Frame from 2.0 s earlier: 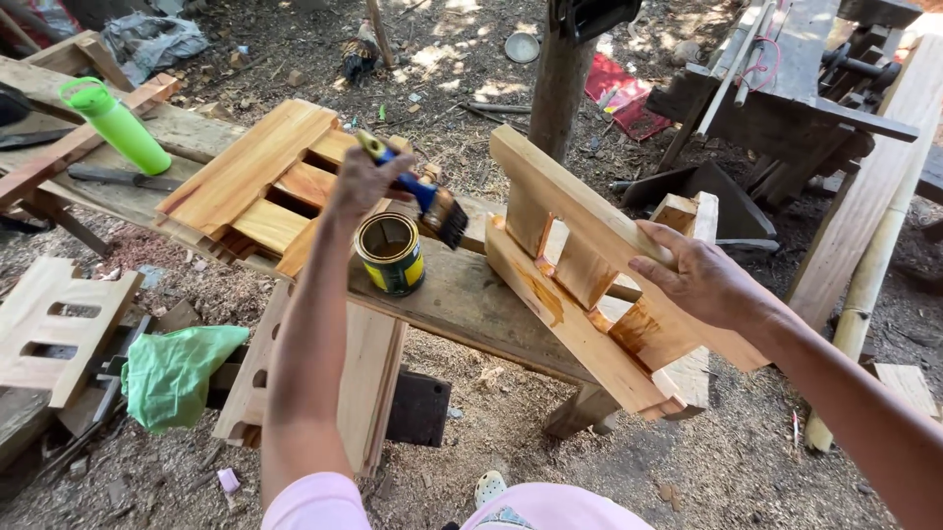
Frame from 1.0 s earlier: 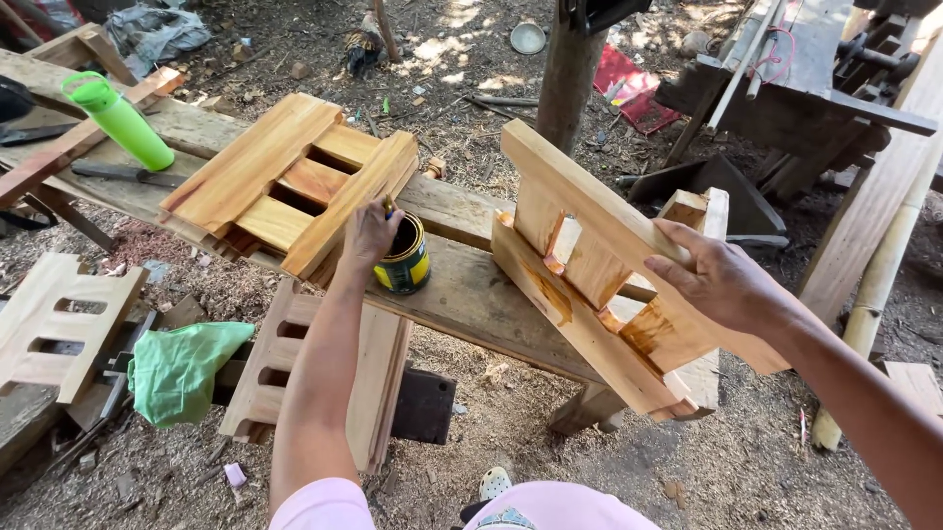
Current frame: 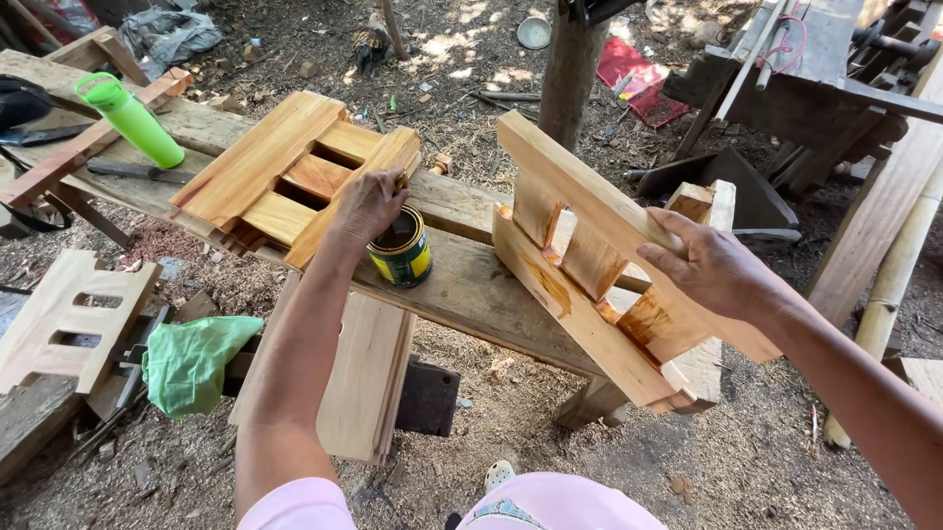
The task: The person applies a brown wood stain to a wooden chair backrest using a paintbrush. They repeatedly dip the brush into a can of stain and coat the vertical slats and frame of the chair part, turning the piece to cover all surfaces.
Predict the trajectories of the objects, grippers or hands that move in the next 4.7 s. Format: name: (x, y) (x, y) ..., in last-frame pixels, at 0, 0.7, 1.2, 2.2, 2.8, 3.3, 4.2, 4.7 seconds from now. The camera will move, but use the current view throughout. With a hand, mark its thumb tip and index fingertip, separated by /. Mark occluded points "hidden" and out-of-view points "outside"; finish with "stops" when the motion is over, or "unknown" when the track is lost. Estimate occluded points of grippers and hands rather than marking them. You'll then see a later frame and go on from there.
blue and yellow paintbrush: (393, 202) (401, 201) (387, 198) (546, 501) (747, 489) (755, 437) (812, 425) (801, 394)
partly stained slatted wooden chair backrest: (607, 266) (608, 264) (605, 263) (661, 282) (642, 268) (624, 260) (646, 250) (648, 262)
left hand: (410, 190)/(398, 183) (415, 192)/(404, 186) (401, 188)/(391, 186) outside/(532, 514) (757, 521)/(741, 506) (771, 453)/(760, 450) (830, 441)/(815, 434) (816, 414)/(812, 407)
right hand: (638, 252)/(650, 210) (637, 250)/(646, 211) (630, 246)/(644, 204) (662, 237)/(658, 231) (638, 233)/(639, 204) (615, 230)/(614, 204) (630, 227)/(632, 198) (630, 226)/(630, 196)

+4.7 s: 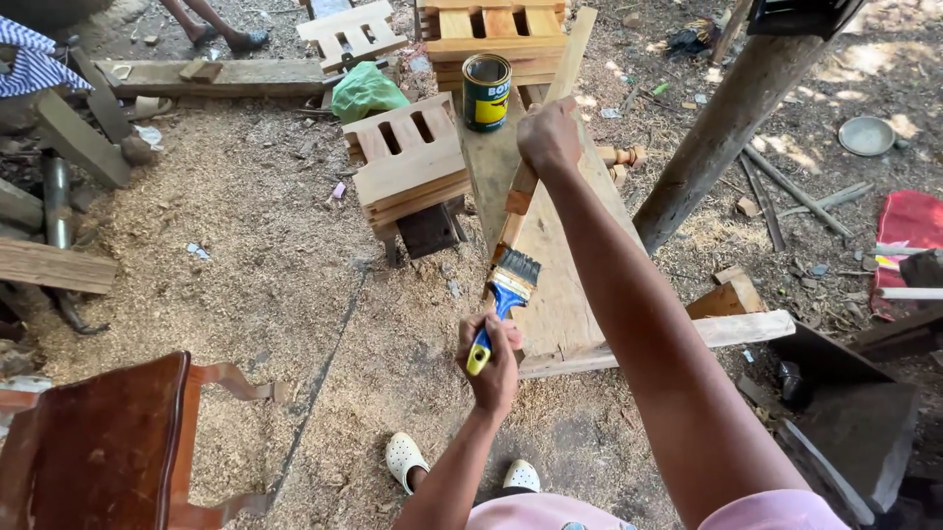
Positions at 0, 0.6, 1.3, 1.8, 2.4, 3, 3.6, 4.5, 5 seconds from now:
blue and yellow paintbrush: (502, 305) (448, 310) (458, 271) (452, 287) (447, 248) (433, 210) (439, 228) (441, 205) (443, 212)
partly stained slatted wooden chair backrest: (535, 162) (533, 155) (535, 156) (532, 167) (523, 146) (527, 144) (545, 153) (525, 145) (517, 131)
left hand: (492, 319)/(501, 324) (436, 320)/(444, 321) (442, 298)/(448, 286) (431, 303)/(442, 291) (427, 275)/(430, 264) (417, 237)/(416, 220) (418, 264)/(423, 252) (422, 222)/(426, 211) (429, 231)/(431, 219)
right hand: (532, 107)/(566, 107) (529, 108)/(572, 102) (528, 108)/(570, 105) (538, 110)/(570, 114) (525, 96)/(553, 102) (541, 96)/(565, 103) (554, 117)/(569, 124) (552, 99)/(567, 108) (538, 96)/(557, 104)

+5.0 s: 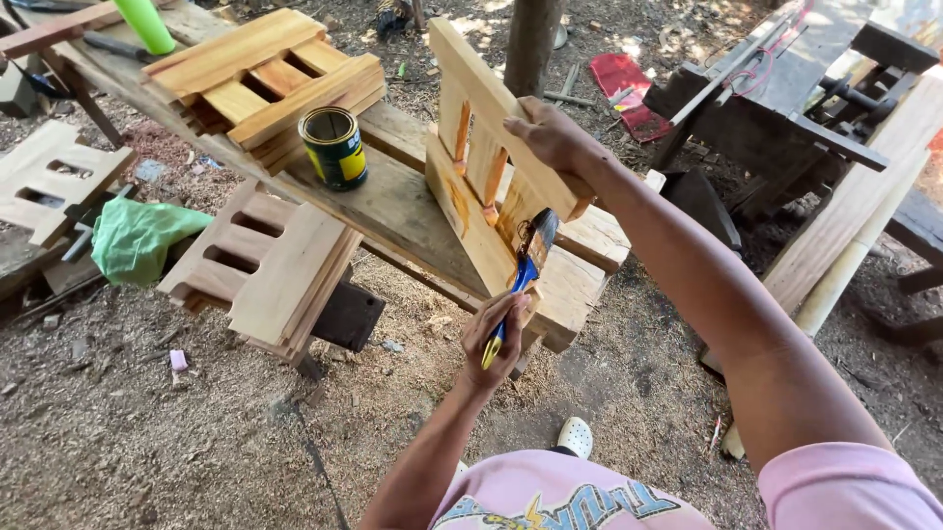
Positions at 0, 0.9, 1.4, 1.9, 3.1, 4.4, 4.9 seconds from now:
blue and yellow paintbrush: (522, 280) (516, 307) (470, 311) (479, 302) (456, 267) (394, 188) (420, 180)
partly stained slatted wooden chair backrest: (492, 165) (503, 174) (511, 183) (499, 181) (490, 154) (484, 154) (477, 151)
left hand: (520, 307)/(519, 295) (513, 336)/(518, 323) (453, 326)/(453, 315) (459, 301)/(469, 301) (440, 287)/(447, 275) (385, 206)/(389, 196) (415, 177)/(423, 180)
right hand: (505, 121)/(511, 120) (510, 117)/(514, 117) (516, 123)/(522, 124) (501, 129)/(508, 122) (528, 111)/(551, 101) (520, 110)/(541, 99) (502, 108)/(528, 96)

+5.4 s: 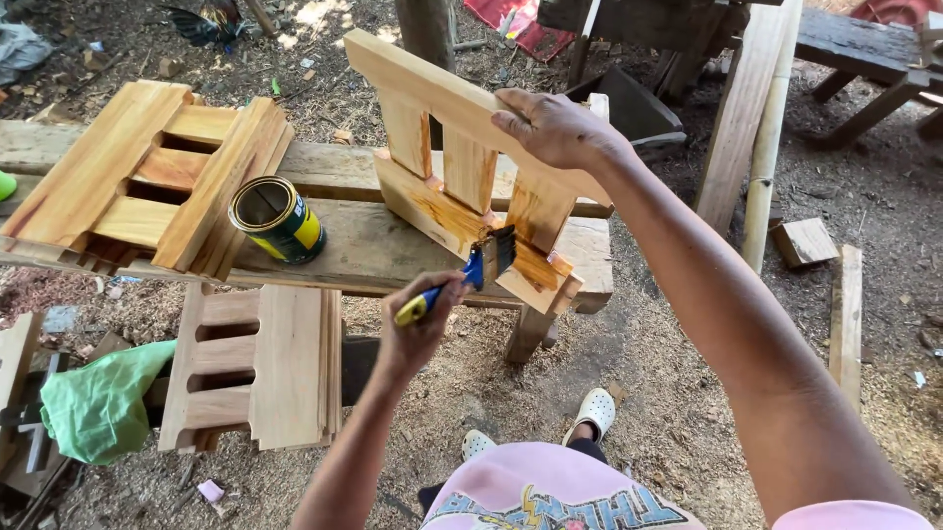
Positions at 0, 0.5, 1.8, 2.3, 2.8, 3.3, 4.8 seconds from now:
blue and yellow paintbrush: (464, 274) (477, 306) (515, 306) (506, 270) (488, 271) (486, 276) (508, 249)
partly stained slatted wooden chair backrest: (476, 174) (475, 173) (506, 183) (499, 179) (489, 179) (488, 184) (501, 174)
left hand: (457, 288)/(461, 279) (461, 321)/(468, 310) (493, 309)/(498, 302) (472, 291)/(480, 287) (470, 270)/(475, 268) (459, 272)/(468, 271) (486, 277)/(498, 269)
right hand: (489, 119)/(501, 94) (493, 117)/(502, 90) (510, 109)/(508, 94) (507, 115)/(503, 98) (500, 115)/(498, 94) (499, 109)/(496, 96) (514, 105)/(505, 95)

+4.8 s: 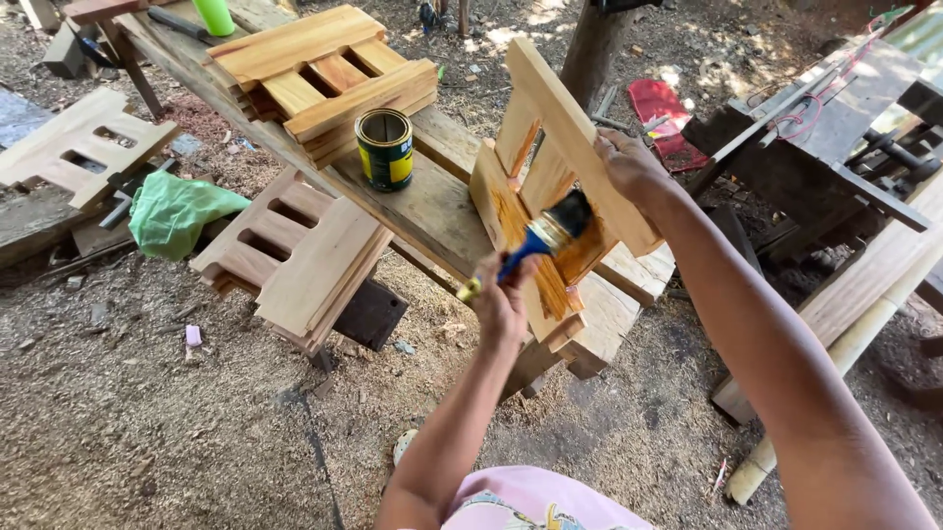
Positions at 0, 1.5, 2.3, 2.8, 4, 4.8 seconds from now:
blue and yellow paintbrush: (528, 246) (590, 308) (537, 352) (291, 188) (380, 91) (364, 65)
partly stained slatted wooden chair backrest: (557, 191) (564, 202) (580, 200) (576, 187) (560, 170) (551, 173)
left hand: (498, 256)/(511, 258) (568, 333)/(577, 328) (512, 360)/(523, 357) (253, 178)/(264, 185) (385, 67)/(378, 83) (363, 42)/(362, 59)
right hand: (595, 140)/(594, 134) (594, 144)/(594, 142) (607, 141)/(601, 151) (614, 150)/(622, 121) (614, 147)/(630, 140) (593, 161)/(613, 158)

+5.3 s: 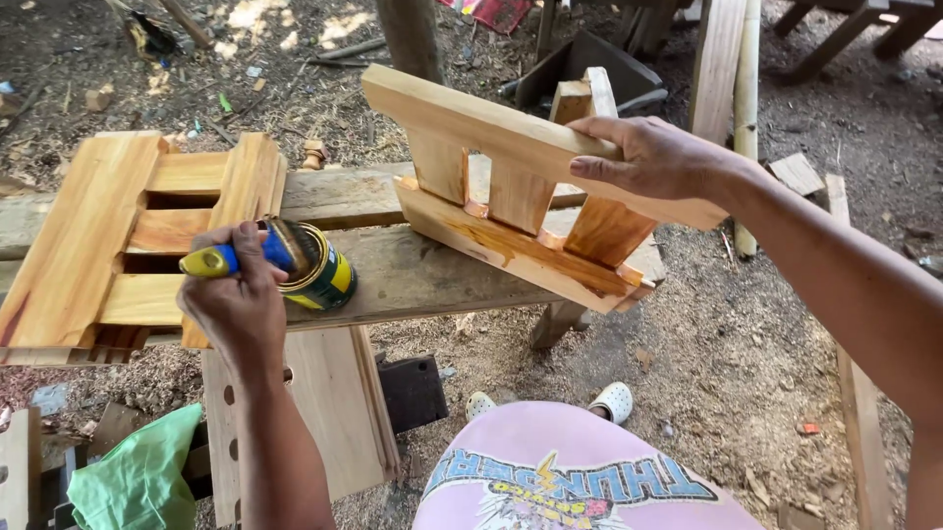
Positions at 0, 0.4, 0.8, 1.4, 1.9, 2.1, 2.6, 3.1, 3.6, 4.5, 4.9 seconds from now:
blue and yellow paintbrush: (262, 252) (348, 254) (376, 261) (404, 268) (439, 215) (433, 211) (441, 222) (633, 327) (679, 299) (549, 332) (466, 188)
partly stained slatted wooden chair backrest: (526, 191) (529, 185) (532, 186) (523, 196) (516, 195) (516, 194) (517, 194) (541, 185) (566, 200) (559, 204) (548, 200)
left hand: (247, 222)/(252, 239) (357, 219)/(355, 215) (380, 237)/(380, 235) (400, 260)/(401, 260) (446, 205)/(443, 212) (438, 200)/(436, 207) (437, 217)/(432, 228) (643, 369)/(645, 354) (705, 300)/(691, 294) (576, 312)/(559, 323) (501, 132)/(479, 108)
right hand: (575, 170)/(576, 130) (582, 164)/(583, 116) (583, 158)/(586, 123) (567, 184)/(567, 139) (571, 186)/(571, 140) (569, 183)/(571, 139) (560, 185)/(564, 139) (575, 151)/(564, 131) (573, 152)/(557, 139) (557, 140)/(562, 161) (565, 159)/(544, 166)

